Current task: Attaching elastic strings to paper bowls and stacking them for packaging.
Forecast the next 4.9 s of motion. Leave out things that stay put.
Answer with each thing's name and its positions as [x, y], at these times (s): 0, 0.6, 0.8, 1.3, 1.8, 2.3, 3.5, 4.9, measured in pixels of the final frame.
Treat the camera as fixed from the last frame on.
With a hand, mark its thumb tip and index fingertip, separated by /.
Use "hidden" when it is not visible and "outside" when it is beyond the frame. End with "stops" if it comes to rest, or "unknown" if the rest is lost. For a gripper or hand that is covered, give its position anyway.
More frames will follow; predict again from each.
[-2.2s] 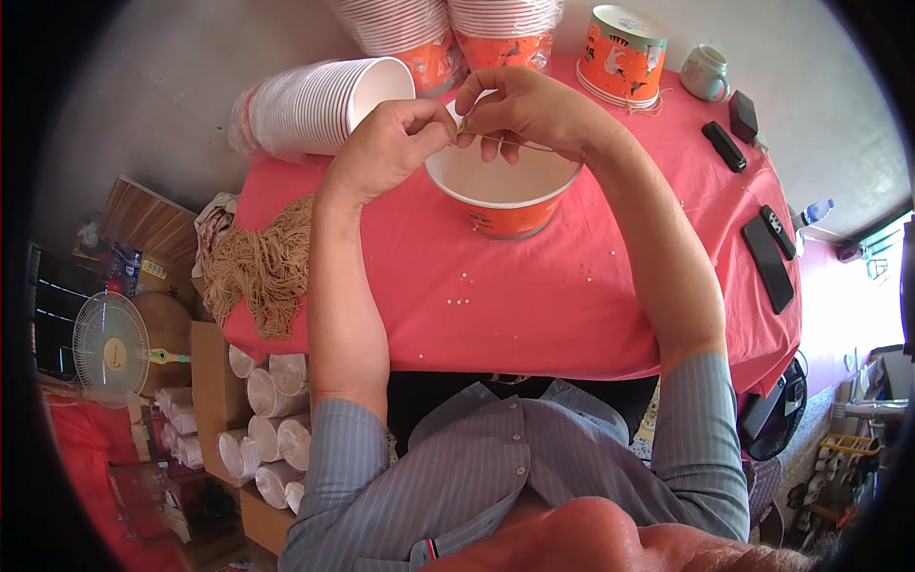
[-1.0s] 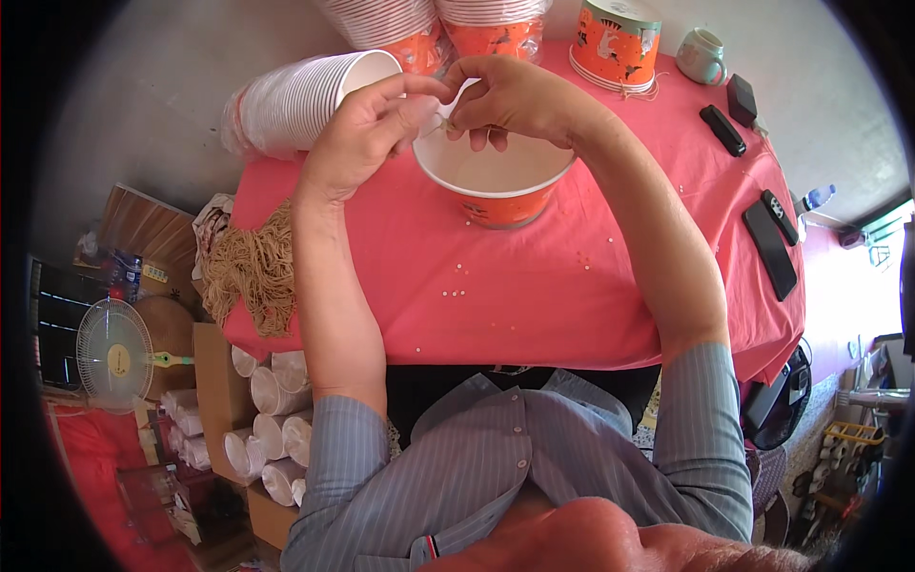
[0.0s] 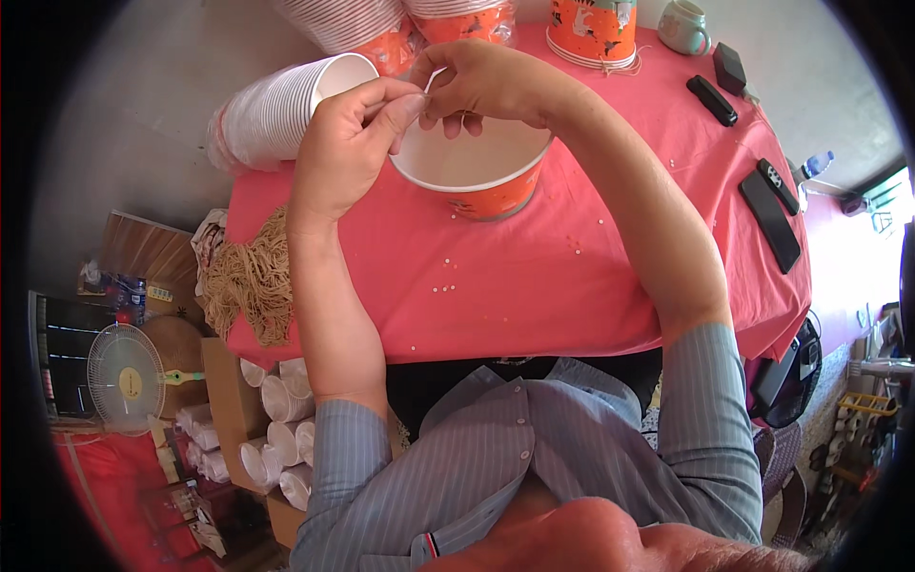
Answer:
orange printed paper bowl: [476, 154] [476, 154] [476, 154] [476, 154] [476, 154] [479, 136] stops
tan elastic string: [457, 112] [480, 96] [461, 97] [460, 73] [449, 69] [468, 64] [424, 79] [402, 63]
left hand: [418, 102]/[425, 110] [387, 103]/[403, 105] [381, 104]/[397, 106] [429, 95]/[433, 83] [411, 95]/[421, 88] [386, 120]/[396, 117] [408, 118]/[417, 110] [404, 123]/[416, 118]
right hand: [428, 110]/[420, 101] [446, 87]/[437, 77] [452, 65]/[439, 62] [442, 51]/[409, 41] [442, 52]/[412, 45] outside [396, 60]/[395, 84] [396, 70]/[378, 87]

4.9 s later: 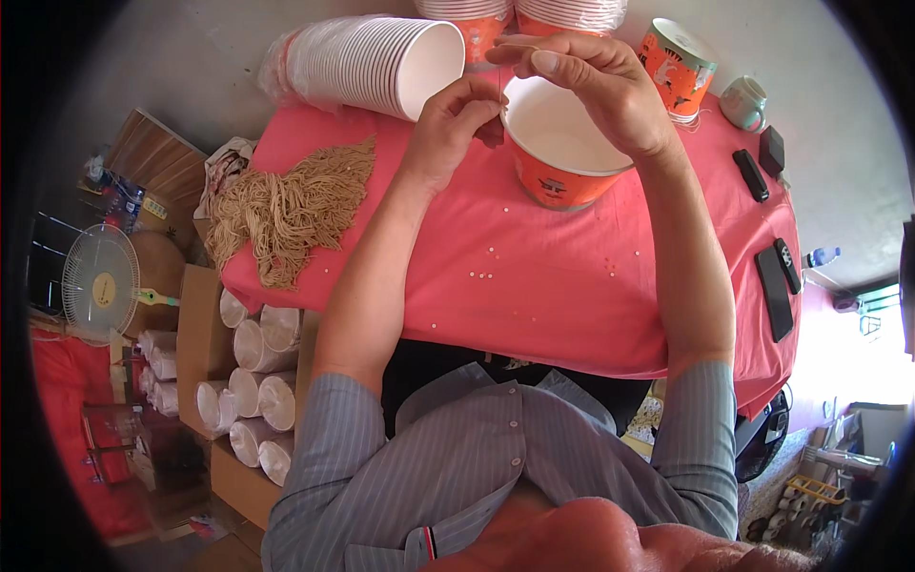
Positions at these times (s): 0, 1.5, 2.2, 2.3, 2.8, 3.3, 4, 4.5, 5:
orange printed paper bowl: [563, 146] [567, 130] [507, 115] [510, 121] [533, 145] [691, 37] [691, 46] [680, 59] [678, 66]
tan elastic string: [526, 51] [569, 161] [502, 77] [503, 77] [453, 161] [663, 78] [677, 85] [668, 97] [667, 101]
left hand: [496, 105]/[507, 105] [498, 142]/[497, 132] [452, 73]/[453, 75] [453, 75]/[455, 78] [474, 91]/[480, 90] [473, 95]/[468, 91] [487, 109]/[482, 105] stops
right hand: [540, 56]/[507, 63] [631, 101]/[615, 81] [586, 167]/[584, 118] [583, 164]/[589, 120] [595, 124]/[602, 119] [771, 51]/[755, 44] [736, 39]/[734, 40] [722, 44]/[718, 47] [722, 50]/[718, 51]

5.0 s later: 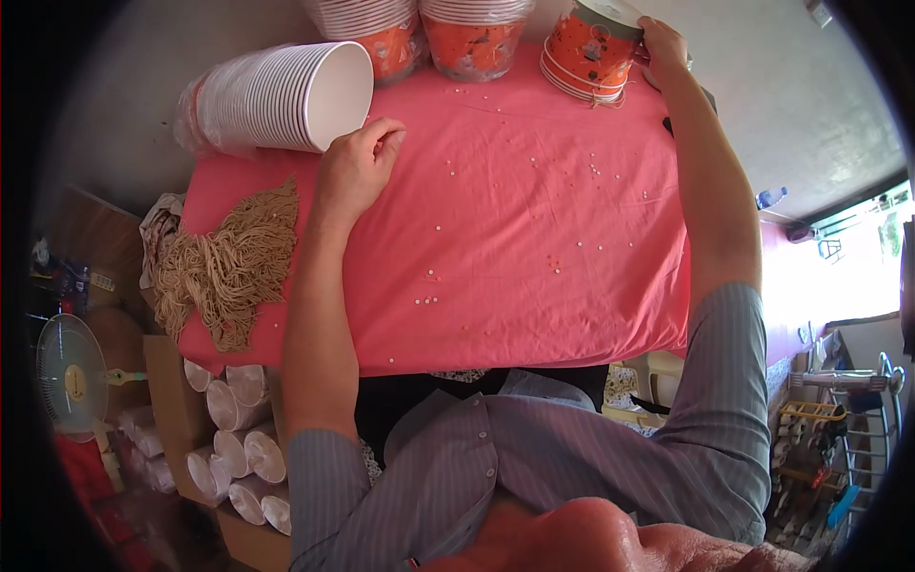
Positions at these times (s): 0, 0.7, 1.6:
orange printed paper bowl: [593, 43] [597, 50] [571, 49]
tan elastic string: [586, 80] [592, 87] [563, 89]
left hand: [404, 133]/[400, 127] [408, 132]/[405, 127] [310, 103]/[301, 100]
right hand: [639, 19]/[635, 21] [627, 15]/[623, 9] [316, 126]/[325, 123]

